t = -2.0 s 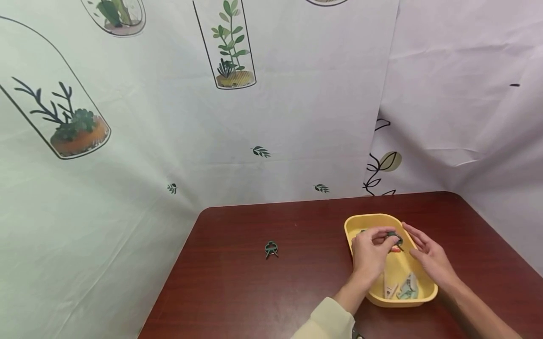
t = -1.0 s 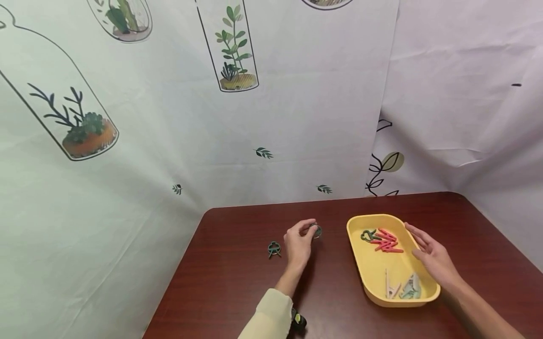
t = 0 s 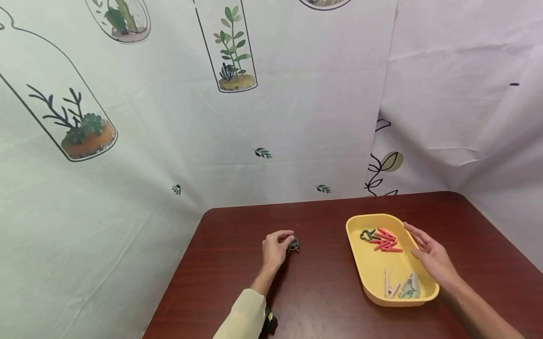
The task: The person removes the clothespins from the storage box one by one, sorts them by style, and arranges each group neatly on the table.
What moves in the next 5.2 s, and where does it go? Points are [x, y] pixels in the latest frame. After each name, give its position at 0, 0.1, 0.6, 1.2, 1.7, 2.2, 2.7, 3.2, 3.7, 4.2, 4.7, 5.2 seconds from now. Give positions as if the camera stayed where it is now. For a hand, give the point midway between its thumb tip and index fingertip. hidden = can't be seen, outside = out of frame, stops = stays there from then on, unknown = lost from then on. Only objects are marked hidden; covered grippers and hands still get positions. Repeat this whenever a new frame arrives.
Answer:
left hand: [290, 237] [290, 237] [288, 237] [290, 239] [293, 246] [289, 243] [291, 232] [303, 216] [329, 206] [361, 213] [370, 231] [368, 237]
right hand: [408, 236] [408, 236] [408, 237] [408, 237] [407, 237] [408, 237] [408, 237] [408, 237] [408, 237] [408, 239] [408, 248] [408, 248]

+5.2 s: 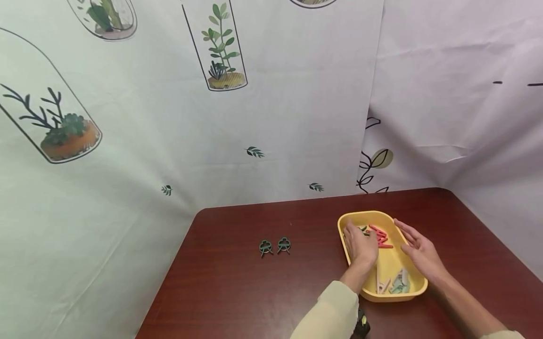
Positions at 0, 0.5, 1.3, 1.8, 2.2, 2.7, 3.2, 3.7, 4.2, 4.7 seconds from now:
dark green plant clip: [364, 230] [364, 230] [370, 231] [372, 231] [373, 231] [376, 229] [375, 224] [373, 221] [372, 218] [373, 217]
left hand: [360, 225] [360, 230] [367, 233] [370, 233] [372, 234] [373, 231] [373, 224] [373, 220] [372, 215] [371, 212]

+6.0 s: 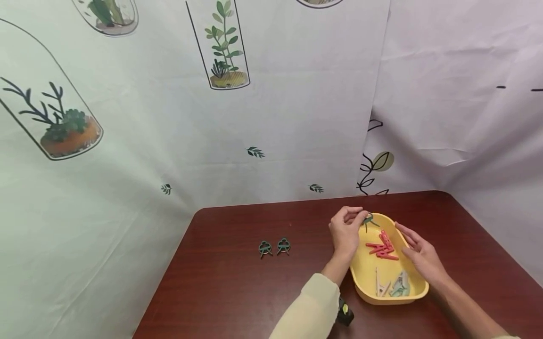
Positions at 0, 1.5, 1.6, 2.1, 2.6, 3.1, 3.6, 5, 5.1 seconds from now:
dark green plant clip: [368, 219] [302, 232] [302, 233] [303, 243] stops
left hand: [364, 210] [299, 224] [299, 226] [301, 236] [302, 239] [295, 232] [290, 221] [364, 217] [368, 219]

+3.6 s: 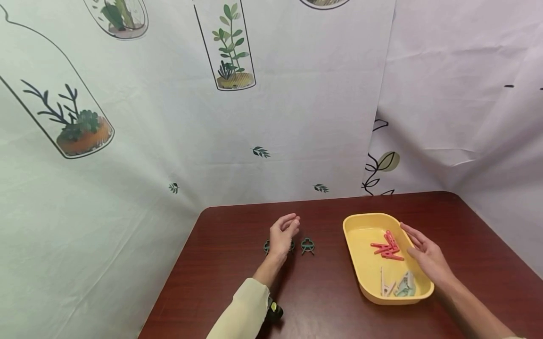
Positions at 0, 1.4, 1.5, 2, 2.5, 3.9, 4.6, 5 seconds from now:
left hand: [294, 220] [368, 217] [373, 219] [382, 219] [384, 220] [390, 238] [394, 238] [394, 234]

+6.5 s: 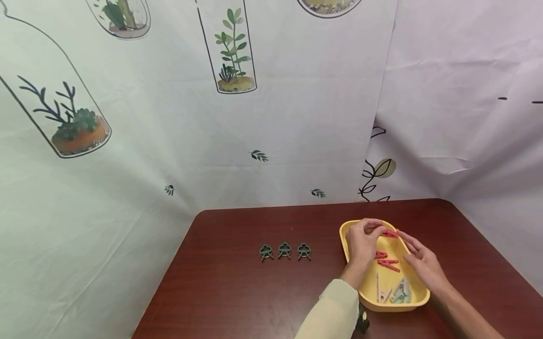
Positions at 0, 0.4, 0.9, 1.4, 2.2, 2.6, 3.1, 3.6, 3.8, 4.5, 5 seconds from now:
red clothespin: [389, 234] [388, 231] [387, 229] [373, 225] [318, 224] [300, 231] [284, 246] [275, 258] [274, 261] [270, 269] [270, 277]
left hand: [384, 227] [381, 224] [379, 222] [366, 218] [308, 220] [290, 229] [274, 244] [265, 257] [263, 262] [259, 271] [258, 275]

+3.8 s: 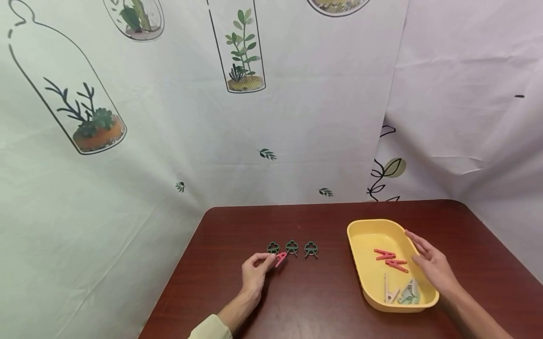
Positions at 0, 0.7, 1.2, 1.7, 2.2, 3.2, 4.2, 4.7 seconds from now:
red clothespin: [281, 258] [277, 266] [278, 274] stops
left hand: [270, 259] [267, 267] [265, 271] [275, 266] [281, 266] [276, 267] [290, 238] [332, 226]

